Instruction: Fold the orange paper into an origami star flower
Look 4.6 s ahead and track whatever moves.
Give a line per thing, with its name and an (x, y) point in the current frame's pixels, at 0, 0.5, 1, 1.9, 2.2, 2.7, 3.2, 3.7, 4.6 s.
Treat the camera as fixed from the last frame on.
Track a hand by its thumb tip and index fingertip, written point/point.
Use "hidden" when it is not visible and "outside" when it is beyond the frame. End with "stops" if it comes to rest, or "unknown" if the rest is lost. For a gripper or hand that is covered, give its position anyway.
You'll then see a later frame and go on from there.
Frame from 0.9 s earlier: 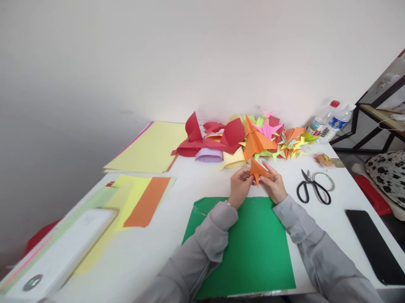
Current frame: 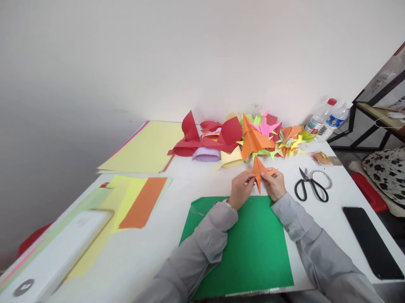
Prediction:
left hand: (254, 178)/(257, 178) (254, 179)/(254, 179) (254, 179)/(254, 179) (258, 176)/(249, 176) (259, 175)/(250, 176) (260, 179)/(254, 174) (257, 174)/(255, 182) (258, 175)/(257, 176) (258, 175)/(257, 179)

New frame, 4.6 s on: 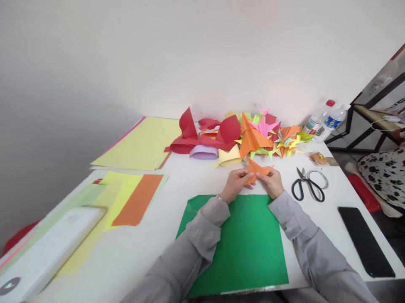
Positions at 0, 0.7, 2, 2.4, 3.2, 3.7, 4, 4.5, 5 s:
left hand: (256, 174)/(255, 178) (257, 177)/(254, 179) (257, 176)/(256, 176) (256, 178)/(253, 181) (257, 177)/(255, 184) (257, 178)/(256, 184) (256, 176)/(253, 183) (256, 176)/(254, 183) (260, 183)/(256, 186)
right hand: (256, 174)/(259, 172) (262, 168)/(259, 171) (255, 176)/(259, 175) (254, 180)/(258, 178) (256, 174)/(258, 185) (255, 174)/(259, 188) (254, 174)/(258, 187) (259, 171)/(261, 184) (258, 171)/(257, 174)

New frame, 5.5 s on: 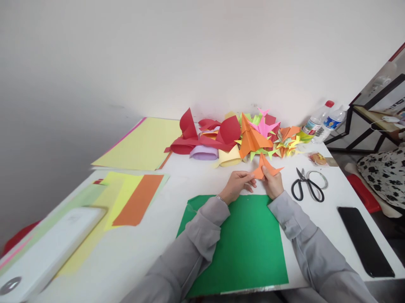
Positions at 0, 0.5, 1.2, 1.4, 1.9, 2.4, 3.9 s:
left hand: (256, 175)/(255, 181) (253, 171)/(253, 177) (255, 174)/(255, 179) (258, 177)/(257, 181) (257, 175)/(257, 183) (255, 175)/(255, 178) (259, 183)/(257, 178)
right hand: (263, 167)/(264, 175) (267, 165)/(267, 174) (264, 167)/(262, 176) (258, 170)/(258, 175) (260, 169)/(261, 177) (257, 172)/(256, 181) (255, 175)/(254, 180)

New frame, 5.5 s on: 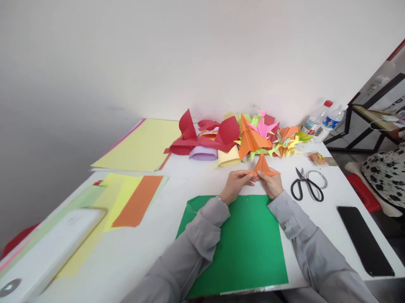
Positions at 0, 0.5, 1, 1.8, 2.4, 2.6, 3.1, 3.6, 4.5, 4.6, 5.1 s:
left hand: (254, 175)/(255, 175) (251, 171)/(252, 173) (249, 169)/(251, 173) (249, 169)/(248, 172) (245, 167)/(247, 169) (245, 166)/(247, 170) (252, 172)/(251, 176) (255, 176)/(255, 178) (254, 174)/(253, 179) (254, 174)/(251, 178) (250, 169)/(251, 173)

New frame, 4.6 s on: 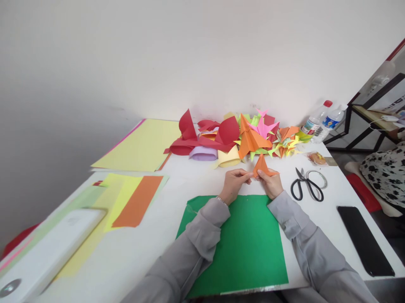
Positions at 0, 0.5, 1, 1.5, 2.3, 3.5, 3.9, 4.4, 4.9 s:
left hand: (253, 173)/(251, 178) (250, 169)/(251, 173) (244, 166)/(249, 167) (248, 171)/(249, 169) (248, 171)/(249, 170) (246, 169)/(247, 169) (246, 169)/(247, 169) (246, 168)/(248, 168) (249, 170)/(249, 172)

